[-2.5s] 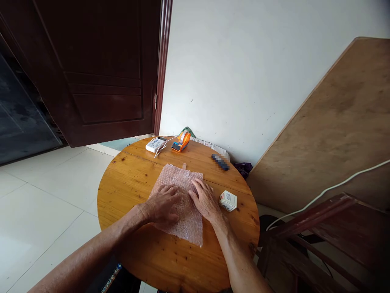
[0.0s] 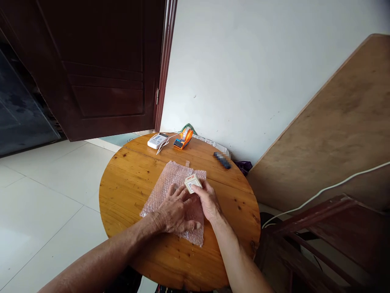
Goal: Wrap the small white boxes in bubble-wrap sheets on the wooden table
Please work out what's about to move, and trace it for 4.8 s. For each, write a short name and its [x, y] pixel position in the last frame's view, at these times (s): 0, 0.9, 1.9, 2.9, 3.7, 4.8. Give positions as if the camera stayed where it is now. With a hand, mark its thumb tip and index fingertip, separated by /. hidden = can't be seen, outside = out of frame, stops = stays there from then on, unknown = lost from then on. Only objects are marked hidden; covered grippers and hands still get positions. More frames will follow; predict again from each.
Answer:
small white box: [193, 183] [183, 191] [182, 191] [181, 192] [183, 189] [183, 196]
pink bubble-wrap sheet: [177, 199] [177, 199] [177, 199] [180, 205] [187, 185] [186, 188]
left hand: [200, 227]/[200, 198] [176, 218]/[177, 186] [167, 204]/[169, 192] [162, 219]/[162, 225] [173, 182]/[174, 182] [179, 190]/[180, 190]
right hand: [192, 185]/[193, 182] [185, 198]/[185, 185] [183, 200]/[183, 184] [183, 200]/[183, 185] [192, 190]/[193, 192] [193, 192]/[195, 195]

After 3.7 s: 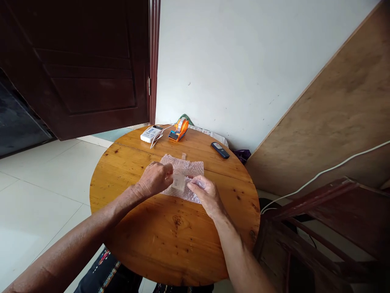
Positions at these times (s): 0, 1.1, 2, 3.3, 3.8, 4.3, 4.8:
pink bubble-wrap sheet: [182, 178] [181, 182] [177, 174] [186, 175] [188, 184] [188, 182] [183, 180]
left hand: [168, 176]/[170, 175] [174, 184]/[176, 184] [177, 183]/[176, 182] [175, 191]/[179, 185] [176, 193]/[174, 196] [179, 193]/[182, 189] [181, 194]/[183, 187]
right hand: [188, 183]/[190, 185] [189, 185]/[192, 187] [176, 194]/[175, 191] [178, 193]/[174, 179] [199, 185]/[197, 177] [194, 192]/[200, 180] [189, 188]/[195, 176]

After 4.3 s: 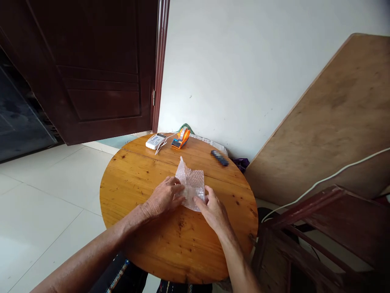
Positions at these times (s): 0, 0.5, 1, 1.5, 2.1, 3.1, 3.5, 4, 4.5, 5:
pink bubble-wrap sheet: [191, 186] [188, 185] [184, 178] [183, 177] [183, 183] [183, 180] [184, 181] [185, 180] [184, 186] [183, 193]
left hand: [182, 197]/[185, 193] [185, 198]/[186, 191] [184, 198]/[188, 191] [185, 190]/[183, 181] [180, 195]/[183, 179] [181, 196]/[187, 187] [181, 195]/[187, 189] [181, 195]/[186, 189] [181, 195]/[180, 189] [183, 195]/[182, 188]
right hand: [197, 196]/[202, 186] [192, 192]/[197, 181] [186, 189]/[185, 181] [185, 198]/[181, 176] [193, 190]/[192, 178] [192, 183]/[190, 171] [187, 176]/[189, 172] [184, 177]/[185, 180] [185, 185]/[181, 186] [187, 196]/[180, 190]

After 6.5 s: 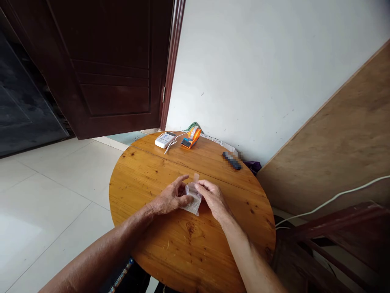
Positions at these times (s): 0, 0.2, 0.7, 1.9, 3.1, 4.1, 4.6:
left hand: [194, 198]/[190, 176] [196, 196]/[190, 176] [194, 194]/[190, 177] [190, 188]/[190, 178] [189, 188]/[189, 179] [188, 184]/[188, 178] [187, 184]/[187, 179]
right hand: [195, 184]/[193, 187] [194, 182]/[193, 188] [194, 181]/[193, 185] [197, 187]/[191, 189] [197, 198]/[192, 195] [222, 238]/[215, 236] [221, 238]/[215, 235]

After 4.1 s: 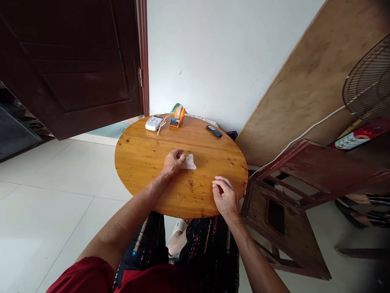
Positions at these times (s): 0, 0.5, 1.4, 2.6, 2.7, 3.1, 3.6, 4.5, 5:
left hand: [184, 155]/[183, 151] [184, 155]/[183, 151] [185, 155]/[184, 151] [187, 160]/[185, 152] [187, 160]/[186, 152] [188, 158]/[186, 154] [189, 160]/[185, 151] [185, 161]/[181, 150] [195, 164]/[188, 147]
right hand: [216, 184]/[211, 184] [215, 183]/[211, 184] [213, 181]/[209, 180] [191, 153]/[188, 157] [191, 155]/[188, 158] [197, 158]/[190, 159] [195, 161]/[188, 157] [192, 157]/[189, 156] [197, 142]/[194, 144]

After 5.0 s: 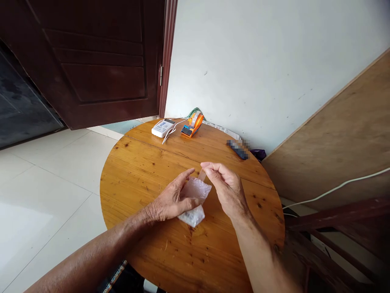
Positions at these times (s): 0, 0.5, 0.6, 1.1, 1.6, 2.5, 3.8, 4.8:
pink bubble-wrap sheet: [194, 201] [195, 199] [195, 197] [197, 189] [196, 179] [196, 180] [191, 202] [187, 201]
left hand: [198, 200]/[194, 169] [196, 188]/[193, 186] [193, 188]/[194, 185] [193, 187]/[188, 171] [172, 172]/[172, 165] [176, 190]/[187, 171] [190, 246]/[188, 253] [199, 229]/[201, 227]
right hand: [207, 168]/[203, 168] [213, 154]/[210, 157] [219, 154]/[216, 155] [203, 176]/[214, 193] [217, 181]/[221, 190] [218, 180]/[214, 177] [214, 177]/[208, 174] [197, 194]/[194, 183]

